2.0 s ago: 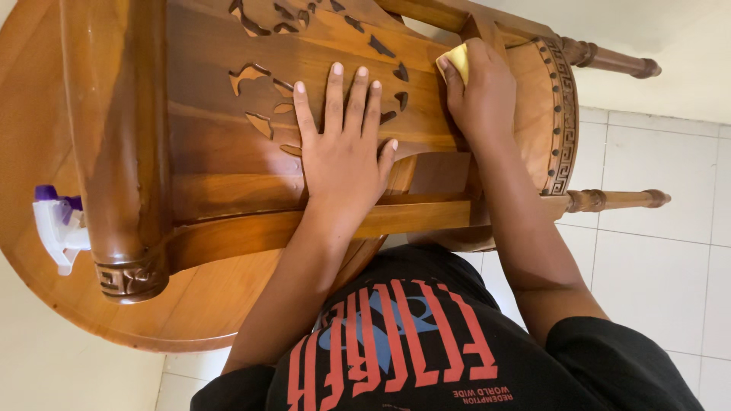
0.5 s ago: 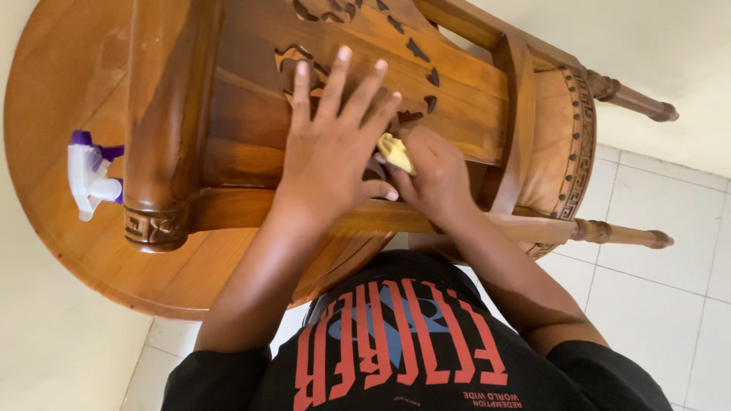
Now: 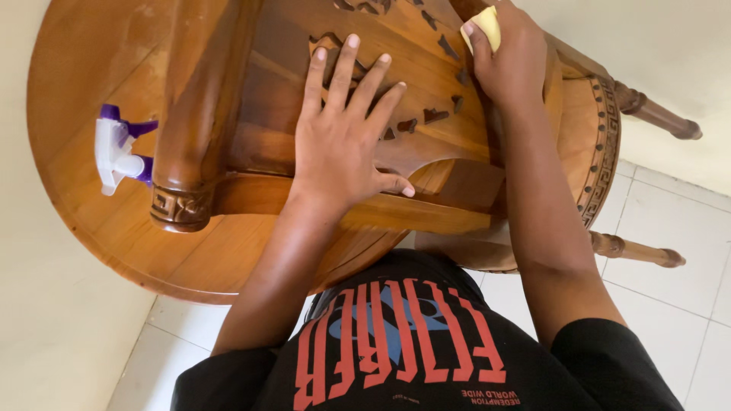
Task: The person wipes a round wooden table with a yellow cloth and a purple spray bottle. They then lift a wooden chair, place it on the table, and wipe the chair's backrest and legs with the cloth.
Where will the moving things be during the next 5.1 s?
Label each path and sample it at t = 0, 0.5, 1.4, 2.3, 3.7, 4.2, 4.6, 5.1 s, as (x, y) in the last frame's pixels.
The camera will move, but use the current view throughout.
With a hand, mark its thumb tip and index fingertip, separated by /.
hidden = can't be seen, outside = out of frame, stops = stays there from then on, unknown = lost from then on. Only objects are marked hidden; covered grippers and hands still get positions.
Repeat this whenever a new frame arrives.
yellow cloth: (483, 29) (418, 104) outside outside outside outside outside outside
carved wooden chair: (417, 120) (416, 111) (425, 113) (437, 105) (431, 119) (415, 127) (400, 127) (386, 134)
left hand: (411, 194)/(395, 85) (384, 116)/(380, 62) (394, 117)/(378, 59) (397, 111)/(380, 60) (393, 113)/(377, 60) (374, 141)/(361, 110) (265, 129)/(233, 56) (248, 126)/(220, 63)
right hand: (472, 32)/(488, 18) (409, 105)/(421, 86) outside outside outside unknown

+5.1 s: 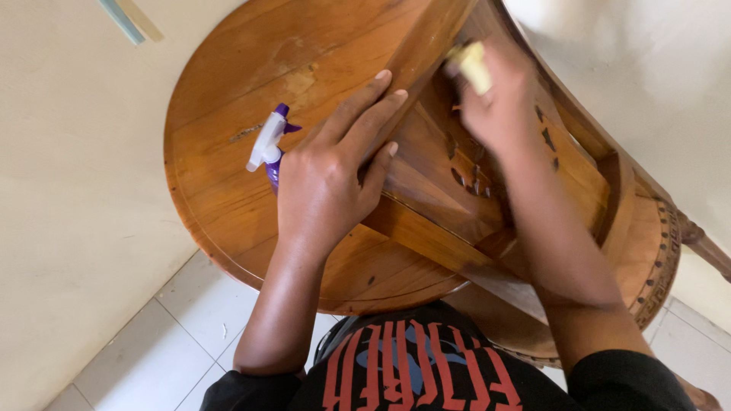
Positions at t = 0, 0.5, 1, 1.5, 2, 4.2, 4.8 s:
yellow cloth: (473, 66) (426, 132) (492, 56) (427, 172) (437, 174) (482, 90) (411, 191)
carved wooden chair: (508, 183) (522, 198) (522, 209) (518, 220) (525, 215) (528, 213) (515, 218)
left hand: (388, 145)/(398, 94) (383, 146)/(404, 95) (379, 150)/(398, 104) (396, 170)/(405, 121) (392, 198)/(369, 101) (381, 197)/(366, 117) (375, 164)/(362, 119)
right hand: (469, 80)/(453, 68) (421, 127)/(421, 129) (495, 60)/(490, 51) (419, 168)/(432, 158) (419, 165)/(440, 160) (478, 60)/(493, 53) (393, 196)/(409, 179)

